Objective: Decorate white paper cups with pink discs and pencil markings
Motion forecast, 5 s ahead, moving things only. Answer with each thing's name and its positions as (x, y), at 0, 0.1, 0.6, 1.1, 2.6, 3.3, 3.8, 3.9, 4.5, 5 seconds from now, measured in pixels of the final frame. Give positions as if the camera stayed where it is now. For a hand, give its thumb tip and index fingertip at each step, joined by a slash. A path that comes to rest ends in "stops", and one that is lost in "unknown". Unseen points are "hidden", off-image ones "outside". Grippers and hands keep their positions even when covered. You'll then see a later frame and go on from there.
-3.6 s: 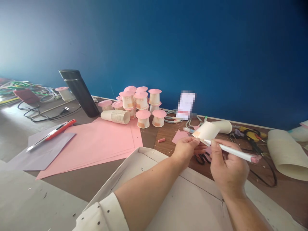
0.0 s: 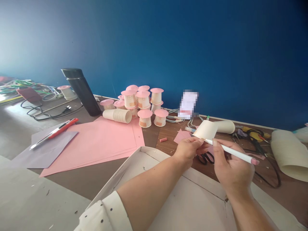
white marker with pink end: (231, 151) (232, 151) (231, 151) (242, 153) (234, 151) (234, 151) (229, 151) (232, 151) (240, 151) (238, 151)
right hand: (216, 142)/(215, 142) (217, 142)/(215, 142) (216, 142)/(215, 142) (222, 142)/(222, 141) (216, 143)/(216, 142) (216, 143)/(216, 142) (215, 142)/(214, 142) (215, 142)/(215, 142) (220, 141)/(221, 142) (218, 141)/(220, 143)

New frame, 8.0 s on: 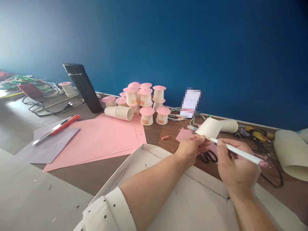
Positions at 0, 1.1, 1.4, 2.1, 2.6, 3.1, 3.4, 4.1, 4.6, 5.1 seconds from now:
white marker with pink end: (239, 151) (242, 152) (238, 150) (240, 151) (244, 152) (241, 151) (239, 150) (240, 151) (247, 151) (242, 151)
left hand: (206, 135)/(207, 138) (201, 135)/(205, 135) (202, 134)/(207, 136) (202, 135)/(206, 136) (200, 135)/(206, 136) (201, 135)/(208, 136) stops

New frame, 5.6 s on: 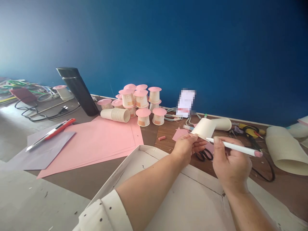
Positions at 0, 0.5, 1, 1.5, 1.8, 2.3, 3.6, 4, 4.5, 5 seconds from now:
white paper cup: (204, 129) (204, 129) (205, 129) (205, 129) (205, 130) (205, 129) (214, 131) (203, 128) stops
white marker with pink end: (234, 147) (242, 149) (234, 147) (233, 148) (233, 147) (234, 148) hidden (236, 146) (232, 146) (231, 146)
left hand: (197, 134)/(202, 136) (196, 135)/(201, 135) (197, 134)/(201, 135) (197, 134)/(202, 136) (199, 134)/(201, 137) (198, 135)/(202, 137) (213, 139)/(211, 142) (204, 134)/(204, 137) stops

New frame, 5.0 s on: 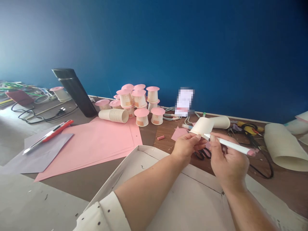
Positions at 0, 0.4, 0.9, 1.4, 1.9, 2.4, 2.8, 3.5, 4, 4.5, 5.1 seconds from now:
white marker with pink end: (230, 144) (230, 144) (235, 144) (232, 144) (228, 143) (231, 144) (230, 144) (236, 145) (234, 144) (233, 144) (238, 145)
right hand: (213, 137)/(211, 135) (213, 138)/(211, 136) (217, 137)/(214, 136) (215, 137)/(212, 136) (212, 137)/(210, 136) (213, 137)/(211, 135) (212, 138)/(210, 136) (217, 137)/(214, 136) (216, 137)/(213, 136) (214, 138)/(213, 137) (219, 136)/(216, 136)

